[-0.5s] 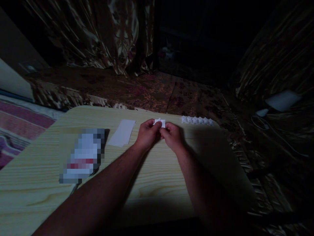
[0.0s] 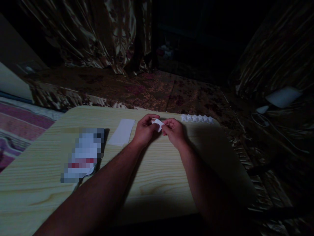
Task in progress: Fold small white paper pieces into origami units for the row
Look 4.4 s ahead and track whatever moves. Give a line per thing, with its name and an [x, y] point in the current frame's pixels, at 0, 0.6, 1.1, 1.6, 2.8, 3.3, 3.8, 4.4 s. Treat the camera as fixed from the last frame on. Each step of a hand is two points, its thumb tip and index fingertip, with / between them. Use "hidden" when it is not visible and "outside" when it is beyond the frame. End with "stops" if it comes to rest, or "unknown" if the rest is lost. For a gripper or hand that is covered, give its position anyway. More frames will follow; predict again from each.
small white folded paper: [158, 124] [158, 129] [156, 134] [157, 134] [160, 134] [160, 134] [161, 134] [161, 131]
left hand: [159, 126]/[159, 118] [159, 126]/[158, 123] [159, 129]/[159, 128] [159, 129]/[160, 126] [160, 133]/[157, 126] [161, 133]/[158, 126] [163, 133]/[159, 126] [162, 131]/[157, 123]
right hand: [162, 126]/[164, 124] [162, 127]/[162, 124] [160, 131]/[160, 130] [161, 129]/[161, 130] [161, 129]/[162, 129] stops

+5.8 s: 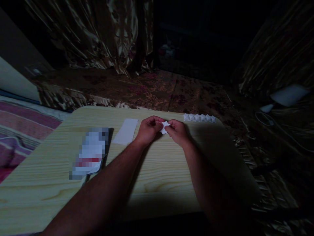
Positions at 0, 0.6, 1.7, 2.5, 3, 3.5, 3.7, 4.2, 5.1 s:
left hand: [164, 125]/[164, 122] [166, 127]/[164, 125] [164, 130]/[163, 131] stops

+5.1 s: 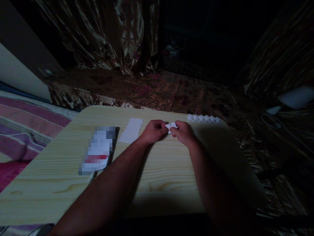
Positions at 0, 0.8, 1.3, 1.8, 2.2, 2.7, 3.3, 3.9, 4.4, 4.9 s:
left hand: [168, 129]/[167, 130] [166, 123]/[167, 124] [167, 127]/[167, 121] [167, 125]/[165, 119] [168, 125]/[166, 117] [170, 128]/[168, 125] [168, 127]/[167, 126] [167, 125]/[167, 124] [167, 125]/[166, 124] [168, 127]/[165, 121]
right hand: [171, 129]/[171, 129] [171, 126]/[171, 125] [168, 130]/[168, 127] [174, 122]/[172, 119] [171, 125]/[172, 122] [169, 126]/[171, 127] [169, 126]/[171, 126] [170, 126]/[170, 125] [170, 126]/[169, 126] [170, 126]/[171, 118]

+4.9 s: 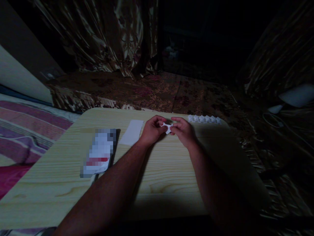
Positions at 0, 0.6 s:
right hand: [170, 128]/[171, 120] [170, 126]/[171, 127]

